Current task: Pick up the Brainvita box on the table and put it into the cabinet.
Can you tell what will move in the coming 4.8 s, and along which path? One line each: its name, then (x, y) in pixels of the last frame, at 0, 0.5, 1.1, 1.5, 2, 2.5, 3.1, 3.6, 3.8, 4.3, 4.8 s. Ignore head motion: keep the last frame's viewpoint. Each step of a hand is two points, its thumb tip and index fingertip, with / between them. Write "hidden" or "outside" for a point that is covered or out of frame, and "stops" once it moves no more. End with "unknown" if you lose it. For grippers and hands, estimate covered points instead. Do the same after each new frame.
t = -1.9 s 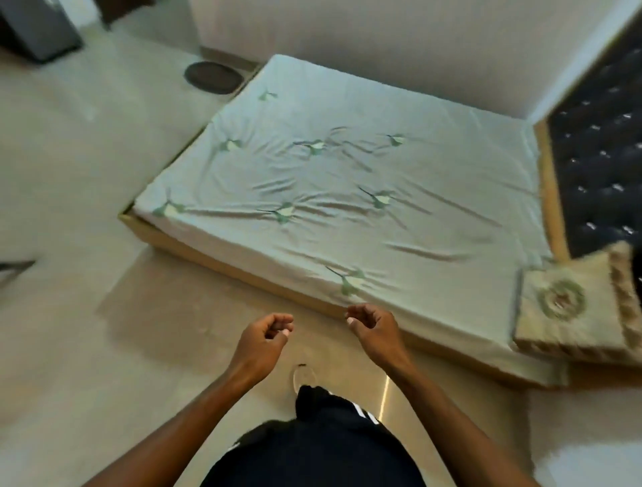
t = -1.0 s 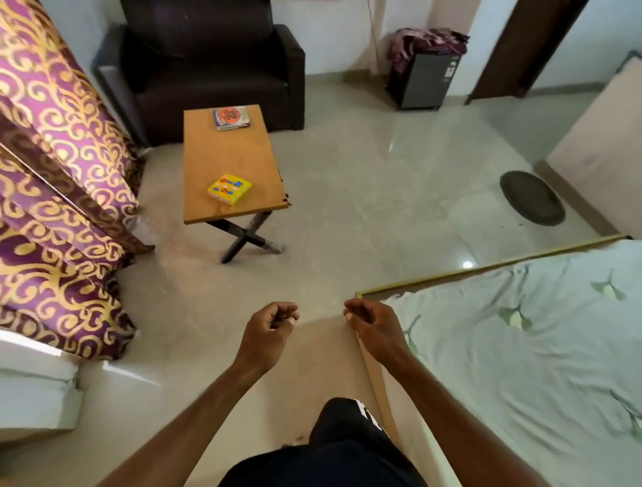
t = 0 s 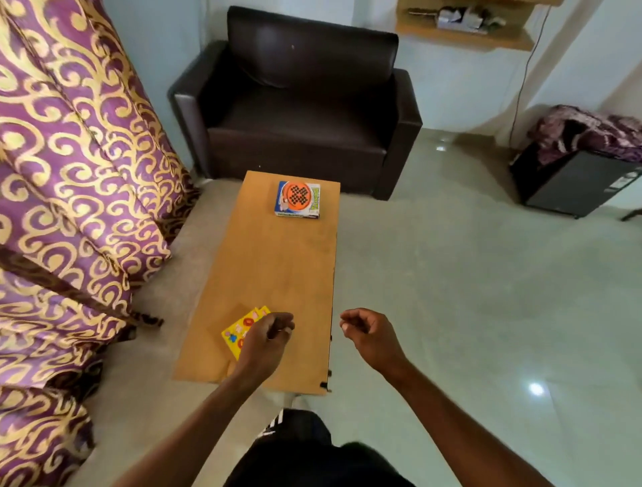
Brainvita game box: (298, 199) (298, 199) (299, 196) (297, 200) (299, 207) (295, 244) (267, 452) outside outside hidden hidden
left hand: (286, 335)/(293, 323) (286, 213)/(292, 205) (287, 213)/(283, 198) (290, 209)/(288, 205) (290, 210)/(287, 209) (292, 255)/(286, 252) outside outside outside unknown
right hand: (344, 329)/(341, 321) (322, 208)/(320, 204) (310, 213)/(307, 206) (319, 203)/(316, 193) (314, 207)/(314, 202) (313, 238)/(305, 232) (285, 409)/(257, 403) outside outside unknown

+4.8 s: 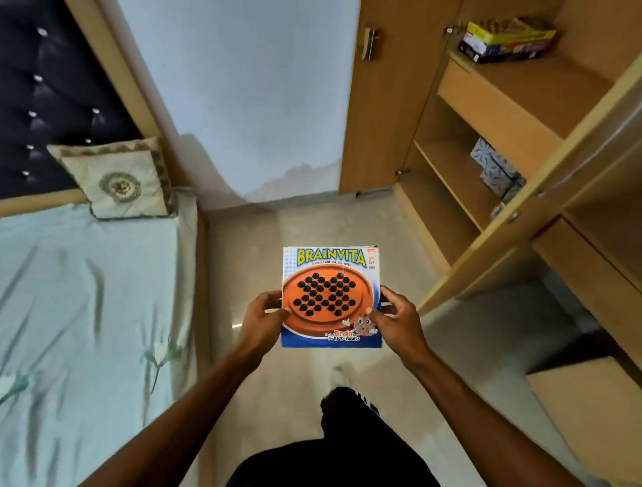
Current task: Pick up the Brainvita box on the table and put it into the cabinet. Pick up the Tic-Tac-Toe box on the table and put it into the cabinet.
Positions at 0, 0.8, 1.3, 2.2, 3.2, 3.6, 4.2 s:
Brainvita game box: (331, 297) (369, 114) (464, 78) (535, 11) (530, 8) (530, 8) hidden
left hand: (284, 316)/(287, 298) (342, 116)/(342, 112) (439, 77)/(442, 73) (516, 20)/(519, 10) (482, 40)/(485, 35) (416, 78)/(417, 73) (289, 139)/(286, 129)
right hand: (363, 309)/(371, 292) (385, 122)/(393, 119) (476, 89)/(484, 82) (537, 29)/(542, 22) (505, 44)/(506, 40) (441, 73)/(437, 72) (301, 121)/(295, 122)

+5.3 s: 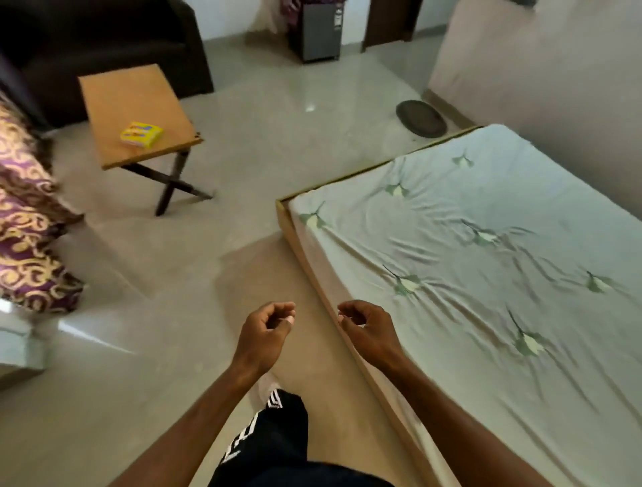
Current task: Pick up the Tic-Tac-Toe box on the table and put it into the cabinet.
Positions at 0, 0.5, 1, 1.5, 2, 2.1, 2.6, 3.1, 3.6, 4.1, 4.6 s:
yellow Tic-Tac-Toe box: (141, 134) (141, 134) (141, 134) (141, 134) (142, 131) (144, 134) (122, 108) (117, 117) (105, 210) (125, 372) outside
left hand: (292, 319)/(296, 307) (199, 185)/(200, 174) (147, 104)/(147, 99) (110, 99)/(112, 97) (127, 125)/(119, 124) (128, 128)/(120, 127) (105, 100)/(108, 102) (112, 116)/(107, 119) (117, 203)/(107, 210) (153, 348)/(153, 373) outside
right hand: (340, 317)/(338, 308) (232, 173)/(232, 170) (174, 88)/(173, 89) (137, 91)/(138, 93) (140, 125)/(142, 126) (139, 126)/(140, 127) (123, 96)/(124, 97) (122, 104)/(116, 103) (115, 187)/(100, 191) (114, 333)/(97, 352) outside

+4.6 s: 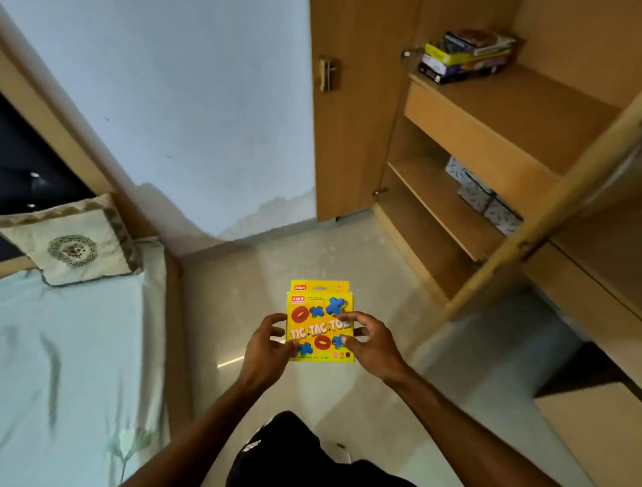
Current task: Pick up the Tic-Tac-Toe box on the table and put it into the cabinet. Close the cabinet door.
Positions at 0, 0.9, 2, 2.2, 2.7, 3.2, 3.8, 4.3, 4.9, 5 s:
yellow Tic-Tac-Toe box: (320, 322) (403, 142) (481, 30) (476, 27) stops
left hand: (296, 342)/(288, 320) (386, 134)/(386, 123) (465, 30)/(466, 21) (454, 31)/(464, 17) (455, 32)/(457, 24) (440, 67)/(442, 63) (381, 92)/(385, 88) (382, 124)/(389, 121) (496, 180)/(514, 170) (518, 184)/(546, 170)
right hand: (343, 339)/(339, 319) (410, 148)/(415, 136) (483, 35)/(487, 28) (479, 37)/(480, 26) (473, 36)/(477, 22) (464, 71)/(464, 67) (409, 100)/(411, 93) (409, 135)/(412, 127) (553, 214)/(575, 202) (556, 207)/(601, 183)

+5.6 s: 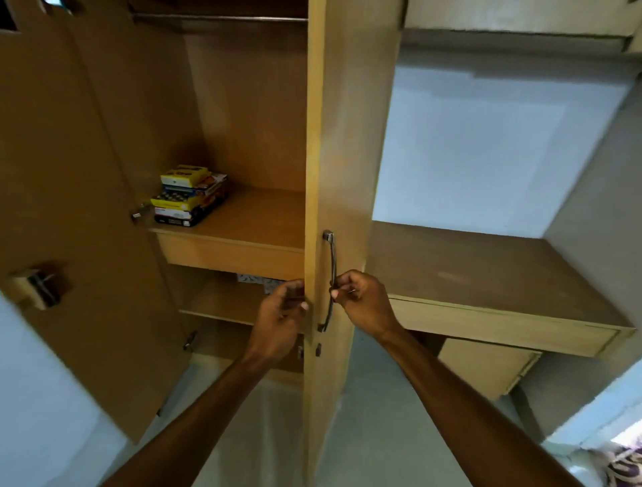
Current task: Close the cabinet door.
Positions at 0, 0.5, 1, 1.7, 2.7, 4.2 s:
right wooden cabinet door: (346, 196) (292, 162) (294, 144) (299, 140) (204, 232) (204, 232)
left wooden cabinet door: (70, 221) (70, 221) (70, 221) (70, 221) (70, 221) (113, 108)
left hand: (306, 305)/(313, 287) (221, 250)/(222, 226) (226, 211)/(230, 191) (233, 202)/(237, 185) outside (190, 185)/(195, 184)
right hand: (332, 294)/(331, 290) (237, 241)/(243, 241) (234, 204)/(236, 204) (244, 196)/(244, 195) (46, 236)/(46, 234) (200, 199)/(226, 186)

